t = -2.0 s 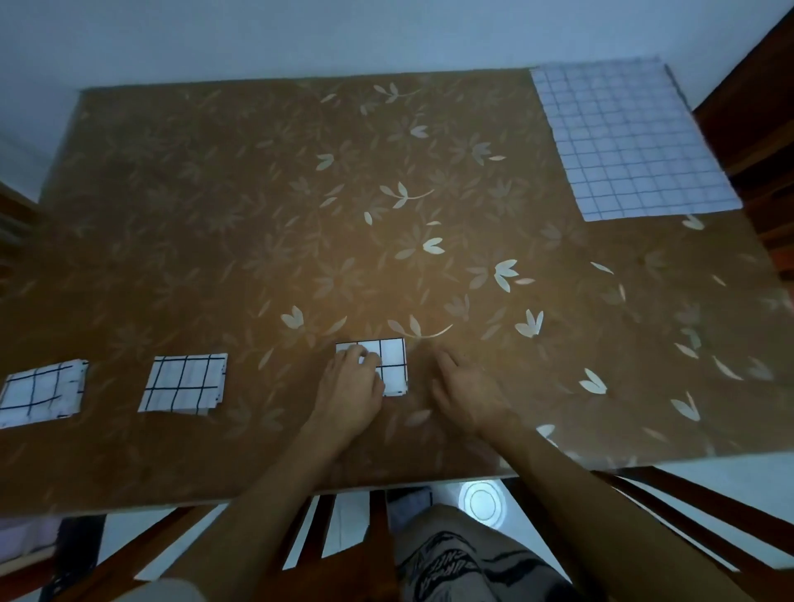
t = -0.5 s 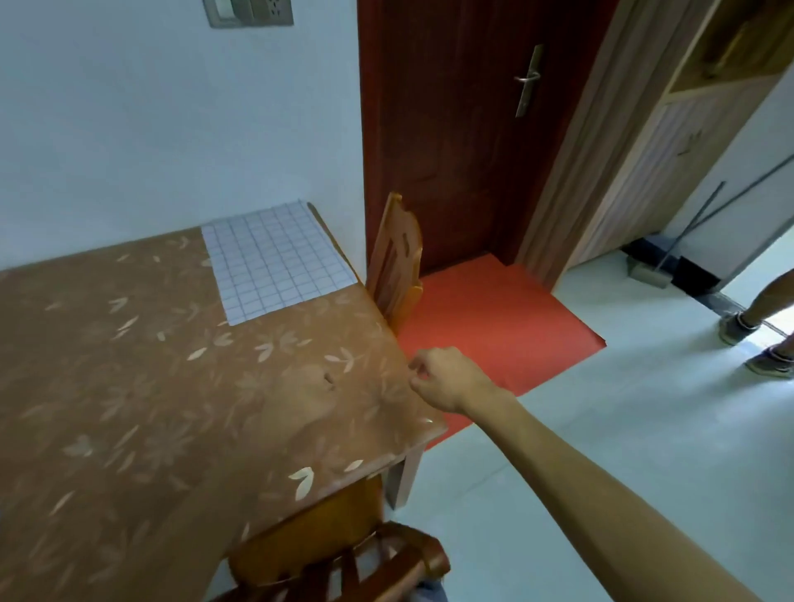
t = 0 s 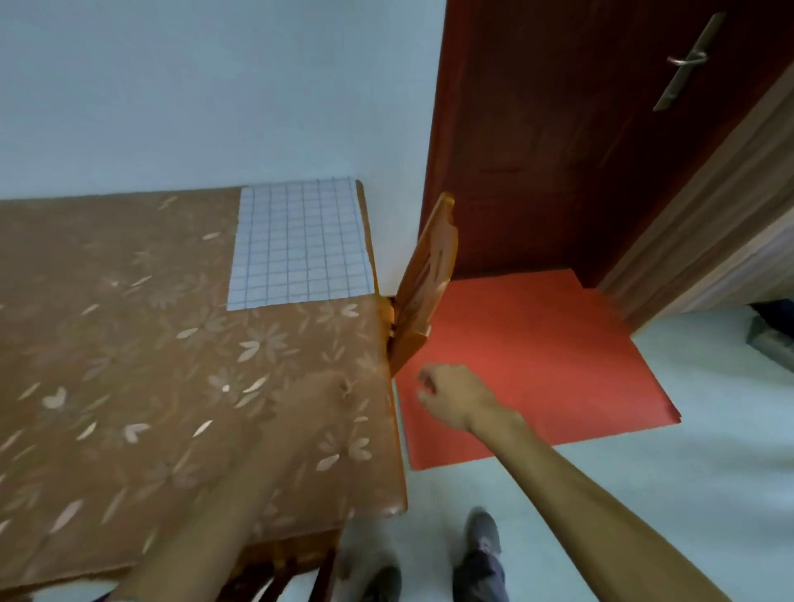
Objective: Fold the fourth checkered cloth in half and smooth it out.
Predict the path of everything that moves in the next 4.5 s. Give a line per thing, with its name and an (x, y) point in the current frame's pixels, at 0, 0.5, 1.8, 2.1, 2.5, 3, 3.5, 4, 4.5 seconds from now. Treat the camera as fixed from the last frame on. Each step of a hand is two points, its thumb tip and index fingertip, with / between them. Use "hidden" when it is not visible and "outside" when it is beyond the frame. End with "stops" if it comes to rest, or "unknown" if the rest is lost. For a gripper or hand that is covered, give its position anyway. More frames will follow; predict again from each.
white checkered cloth: (300, 243) (300, 243) (304, 260) (312, 292) (295, 321) (290, 327) (288, 345) (288, 340) (289, 347)
right hand: (420, 390)/(418, 381) (433, 305)/(421, 305) (373, 283)/(347, 283) (360, 312)/(341, 317) (352, 278)/(345, 288) (326, 236)/(316, 235) (279, 261)/(264, 255) (265, 259)/(255, 250) (286, 324)/(264, 321)

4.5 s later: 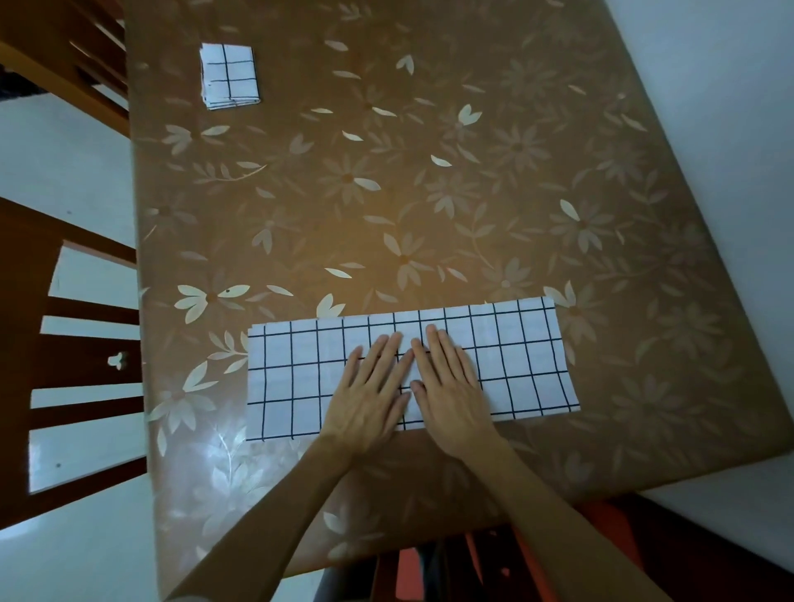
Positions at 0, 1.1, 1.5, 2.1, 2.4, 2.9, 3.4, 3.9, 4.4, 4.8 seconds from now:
white checkered cloth: (409, 369) (416, 379) (410, 397) (405, 477) (358, 525) (312, 445) (302, 400) (306, 395) stops
left hand: (406, 391)/(404, 349) (399, 411)/(411, 370) (504, 470)/(499, 430) (418, 480)/(428, 466) (350, 502)/(358, 465) (289, 415)/(287, 417) (294, 419)/(286, 422) (309, 434)/(290, 413) (304, 411)/(296, 376) (335, 408)/(326, 369)
right hand: (416, 379)/(423, 339) (535, 371)/(557, 340) (542, 434)/(571, 402) (504, 474)/(501, 417) (422, 485)/(431, 393) (384, 388)/(393, 394) (388, 346)/(393, 353) (391, 349)/(398, 355) (389, 349)/(399, 352) (344, 359)/(345, 323)

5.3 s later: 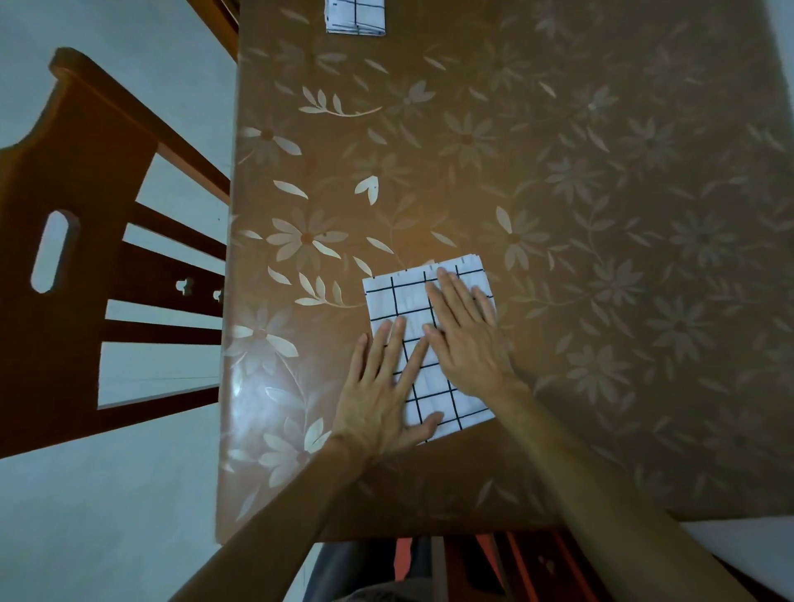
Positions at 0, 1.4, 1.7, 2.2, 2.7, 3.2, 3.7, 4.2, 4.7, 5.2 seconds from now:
white checkered cloth: (434, 348) (443, 348) (474, 381) (469, 369) (469, 365) (466, 358) (464, 360) (478, 386) (471, 389) (482, 387)
left hand: (442, 408)/(420, 337) (425, 439)/(419, 390) (420, 433)/(429, 415) (413, 391)/(406, 372) (415, 363)/(397, 342) (439, 391)/(447, 323) (426, 370)/(434, 326) (474, 350)/(460, 311) (450, 353)/(433, 333) (488, 372)/(470, 335)
right hand: (431, 321)/(436, 284) (510, 408)/(494, 400) (526, 435)/(524, 404) (520, 385)/(521, 393) (523, 383)/(531, 369) (455, 383)/(458, 334) (488, 383)/(511, 337) (535, 406)/(554, 395) (498, 407)/(532, 395) (498, 411)/(497, 387)

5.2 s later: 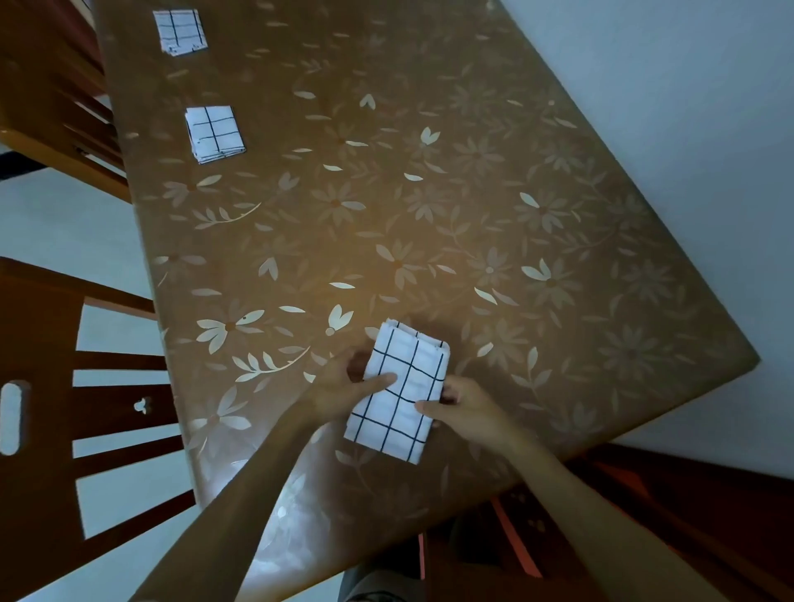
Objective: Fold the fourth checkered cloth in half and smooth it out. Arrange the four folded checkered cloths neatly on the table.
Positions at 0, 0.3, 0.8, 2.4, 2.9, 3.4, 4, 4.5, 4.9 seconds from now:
white checkered cloth: (399, 391) (406, 384) (397, 407) (363, 405) (292, 380) (232, 339) (245, 238) (241, 209) (254, 218)
left hand: (396, 377)/(381, 354) (387, 384)/(389, 374) (362, 385)/(377, 383) (347, 466)/(341, 434) (246, 408)/(259, 376) (193, 351)/(210, 329) (213, 220)/(227, 214) (208, 212)/(243, 192) (229, 217)/(260, 204)
right hand: (418, 405)/(411, 386) (436, 383)/(429, 363) (433, 369)/(422, 377) (392, 438)/(385, 407) (306, 417)/(310, 389) (210, 382)/(240, 364) (225, 265)/(248, 259) (217, 221)/(247, 221) (228, 223)/(264, 222)

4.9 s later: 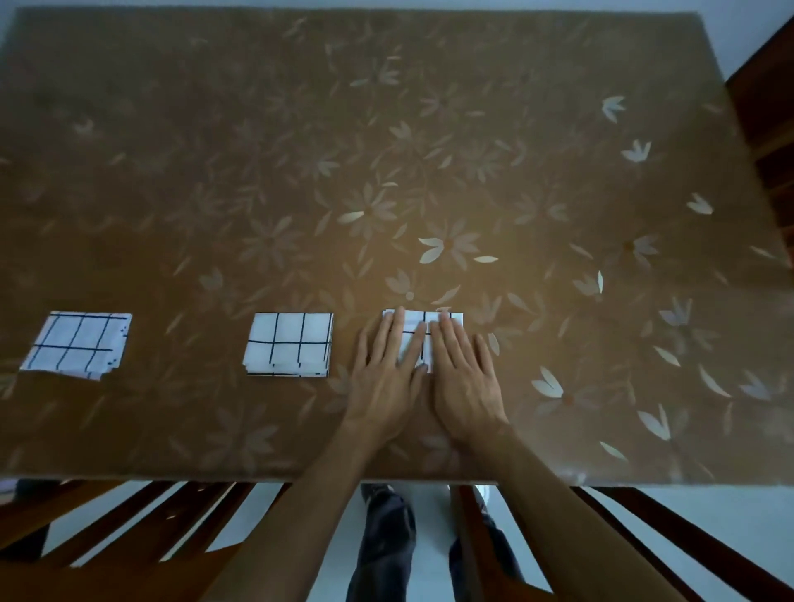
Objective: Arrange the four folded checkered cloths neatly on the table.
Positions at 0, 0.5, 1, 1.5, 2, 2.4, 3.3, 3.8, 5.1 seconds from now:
white checkered cloth: (77, 344) (77, 344) (77, 344) (80, 339) (147, 330) (177, 331) (168, 332) (168, 332) (181, 333)
white checkered cloth: outside outside outside outside outside outside outside (90, 324) (102, 326)
left hand: (421, 363)/(414, 324) (394, 366)/(387, 327) (275, 361)/(271, 335) (61, 342)/(51, 324) (118, 347)/(129, 331) (167, 372)/(171, 335) outside (28, 344)/(39, 335) (95, 330)/(110, 308)
right hand: (436, 364)/(441, 327) (435, 361)/(443, 326) (308, 378)/(309, 345) (152, 363)/(159, 347) (162, 350)/(175, 334) (155, 363)/(182, 325) outside (69, 330)/(90, 326) (140, 332)/(163, 299)

